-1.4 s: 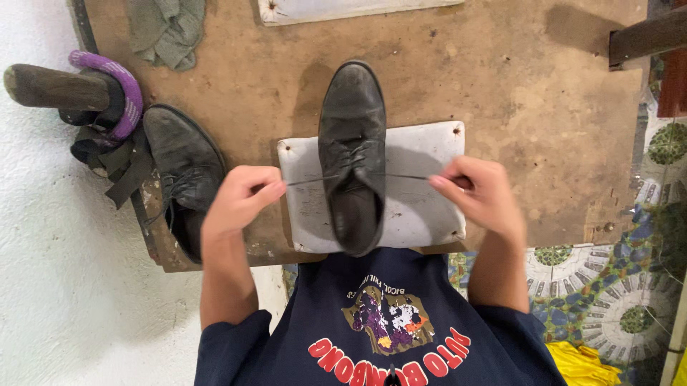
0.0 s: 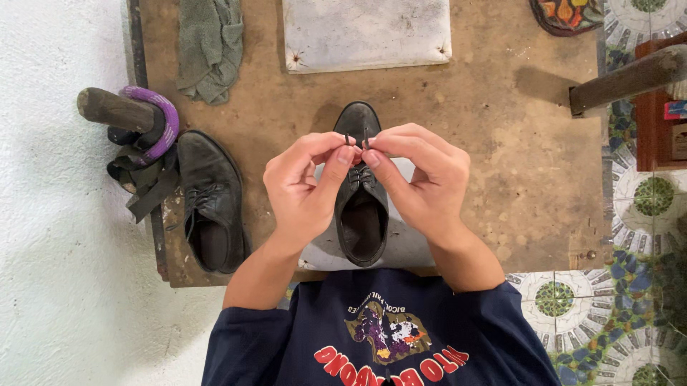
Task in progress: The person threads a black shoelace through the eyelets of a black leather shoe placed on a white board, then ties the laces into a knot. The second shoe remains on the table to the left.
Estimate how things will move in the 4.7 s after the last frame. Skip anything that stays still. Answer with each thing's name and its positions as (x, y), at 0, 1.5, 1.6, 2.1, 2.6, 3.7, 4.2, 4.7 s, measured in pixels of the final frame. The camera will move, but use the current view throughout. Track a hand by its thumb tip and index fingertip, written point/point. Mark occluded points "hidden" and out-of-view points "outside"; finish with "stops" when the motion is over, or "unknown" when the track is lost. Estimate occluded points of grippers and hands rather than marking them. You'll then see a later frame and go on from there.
black leather shoe: (361, 184) (351, 187) (350, 186) (350, 195) stops
black shoelace: (359, 163) (351, 193) (352, 192) (356, 196) (356, 196) (353, 194) (359, 194) (351, 196)
left hand: (347, 151)/(347, 140) (339, 210)/(336, 204) (342, 211)/(339, 204) (350, 205)/(350, 197) (347, 203)/(347, 199) (356, 220)/(337, 205) (348, 225)/(338, 229) (345, 225)/(335, 229)
right hand: (369, 153)/(375, 141) (366, 197)/(365, 191) (367, 194)/(367, 189) (369, 203)/(368, 197) (368, 227)/(377, 205) (368, 194)/(363, 187) (373, 192)/(373, 187) (366, 198)/(360, 186)

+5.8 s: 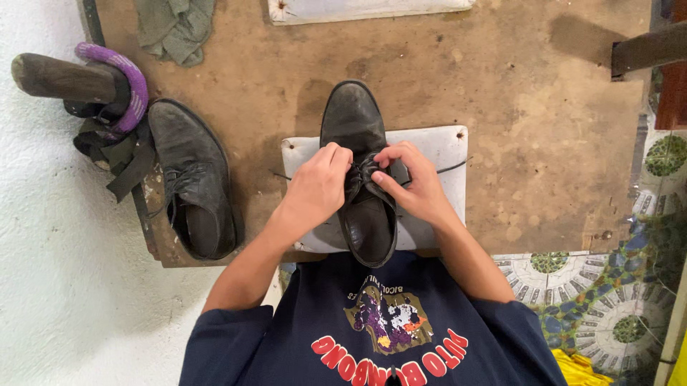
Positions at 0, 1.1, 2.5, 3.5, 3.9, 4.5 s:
black leather shoe: (360, 169) (358, 170) (360, 172) (365, 176) (379, 171) (408, 185)
black shoelace: (363, 169) (359, 167) (363, 172) (367, 174) (383, 180) (404, 199)
left hand: (346, 168)/(348, 163) (340, 162)/(338, 158) (348, 170)/(348, 160) (351, 173)/(350, 161) (405, 232)/(379, 212) (396, 221)/(391, 216)
right hand: (376, 176)/(381, 162) (380, 161)/(374, 149) (381, 161)/(381, 158) (385, 167)/(386, 162) (402, 172)/(407, 171) (430, 212)/(427, 214)

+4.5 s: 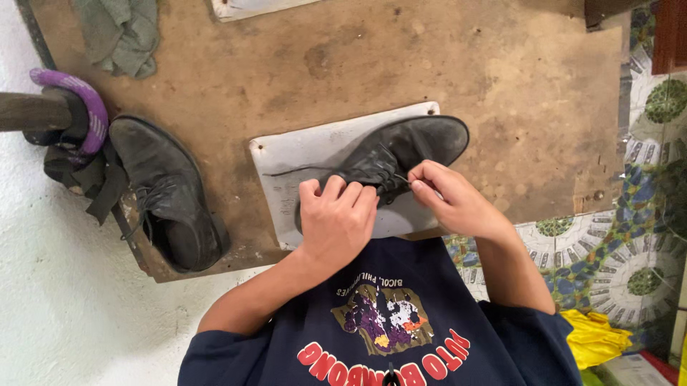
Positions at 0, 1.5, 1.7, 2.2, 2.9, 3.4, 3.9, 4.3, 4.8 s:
black leather shoe: (386, 161) (361, 147) (359, 146) (356, 146) (358, 146) (359, 149) (355, 152) (351, 155) (346, 150)
black shoelace: (386, 175) (360, 154) (360, 153) (356, 154) (357, 153) (353, 154) (349, 157) (349, 158) (343, 162)
left hand: (376, 199)/(369, 196) (337, 166)/(339, 155) (344, 159)/(346, 150) (343, 151)/(343, 148) (346, 148)/(349, 142) (343, 163)/(340, 142) (333, 150)/(328, 116) (337, 151)/(349, 101) (334, 187)/(326, 170)
right hand: (414, 185)/(412, 187) (378, 150)/(379, 141) (377, 150)/(379, 141) (371, 153)/(372, 141) (370, 153)/(373, 144) (367, 155)/(370, 144) (365, 156)/(367, 142) (364, 156)/(368, 141) (360, 173)/(357, 165)

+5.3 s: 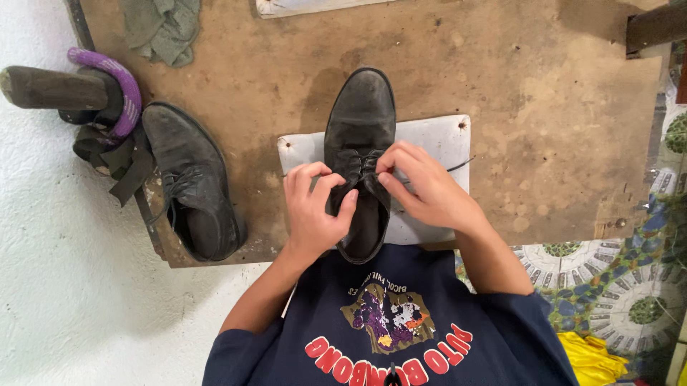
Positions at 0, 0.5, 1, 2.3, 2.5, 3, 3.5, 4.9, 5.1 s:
black leather shoe: (360, 163) (358, 163) (362, 164) (362, 164) (362, 164) (362, 164) (365, 156) (380, 151) (384, 151)
black shoelace: (363, 167) (360, 169) (359, 167) (372, 156) (366, 166) (366, 159) (370, 161) (373, 143) (376, 144)
left hand: (351, 192)/(340, 183) (339, 185)/(333, 189) (305, 205)/(298, 212) (346, 143)/(351, 125) (291, 136)/(293, 117) (352, 183)/(338, 166) (363, 177)/(353, 185) (353, 134)/(342, 128) (333, 129)/(314, 114)
right hand: (381, 179)/(382, 173) (372, 192)/(377, 171) (384, 204)/(399, 186) (416, 139)/(436, 97) (470, 152)/(491, 116) (399, 186)/(404, 162) (405, 186)/(407, 182) (399, 142)/(390, 140) (428, 128)/(418, 122)

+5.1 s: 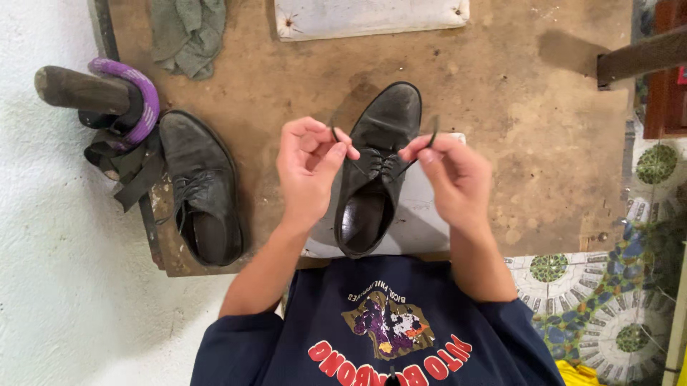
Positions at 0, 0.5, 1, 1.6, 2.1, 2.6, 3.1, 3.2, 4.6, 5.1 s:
black shoelace: (379, 163) (420, 134) (426, 137) (407, 160) (395, 155) (375, 173) (388, 176) (388, 175) (379, 158) (376, 159)
left hand: (339, 148)/(323, 133) (394, 124)/(400, 100) (424, 164)/(430, 150) (396, 158)/(406, 147) (378, 154)/(379, 143) (283, 154)/(284, 144) (369, 184)/(369, 178) (368, 185)/(367, 179) (372, 164)/(377, 150) (368, 168)/(372, 156)
right hand: (425, 153)/(416, 147) (446, 131)/(440, 120) (427, 125)/(430, 108) (403, 155)/(421, 137) (429, 153)/(433, 138) (477, 198)/(477, 190) (400, 187)/(409, 178) (401, 190)/(407, 180) (388, 165)/(399, 153) (380, 171)/(381, 165)

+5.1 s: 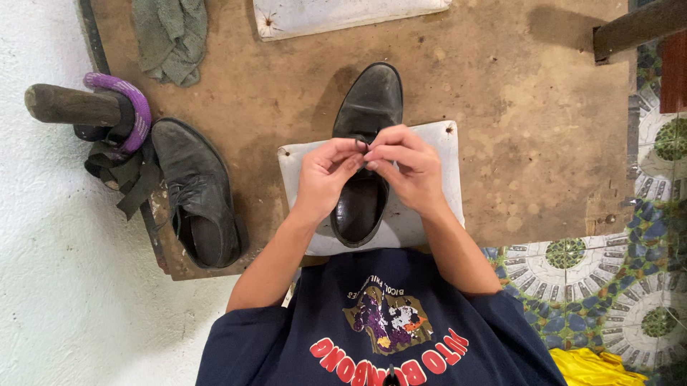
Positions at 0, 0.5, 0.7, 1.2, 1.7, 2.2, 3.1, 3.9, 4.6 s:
black leather shoe: (365, 154) (365, 154) (365, 154) (365, 154) (365, 154) (374, 144) (370, 143) (333, 134) (161, 195)
black shoelace: (364, 150) (367, 149) (364, 150) (367, 152) (370, 153) (373, 141) (369, 145) (353, 160) (193, 217)
left hand: (358, 159)/(362, 146) (359, 153)/(366, 150) (352, 146)/(359, 143) (363, 171)/(366, 158) (362, 161)/(360, 155) (346, 142)/(347, 147) (336, 157)/(331, 140) (312, 190)/(311, 178) (184, 248)/(177, 242)
right hand: (369, 162)/(369, 156) (366, 157)/(372, 146) (365, 172)/(367, 161) (373, 156)/(371, 146) (381, 156)/(379, 155) (412, 136)/(409, 142) (414, 143)/(413, 149) (386, 162)/(388, 138) (317, 157)/(320, 149)

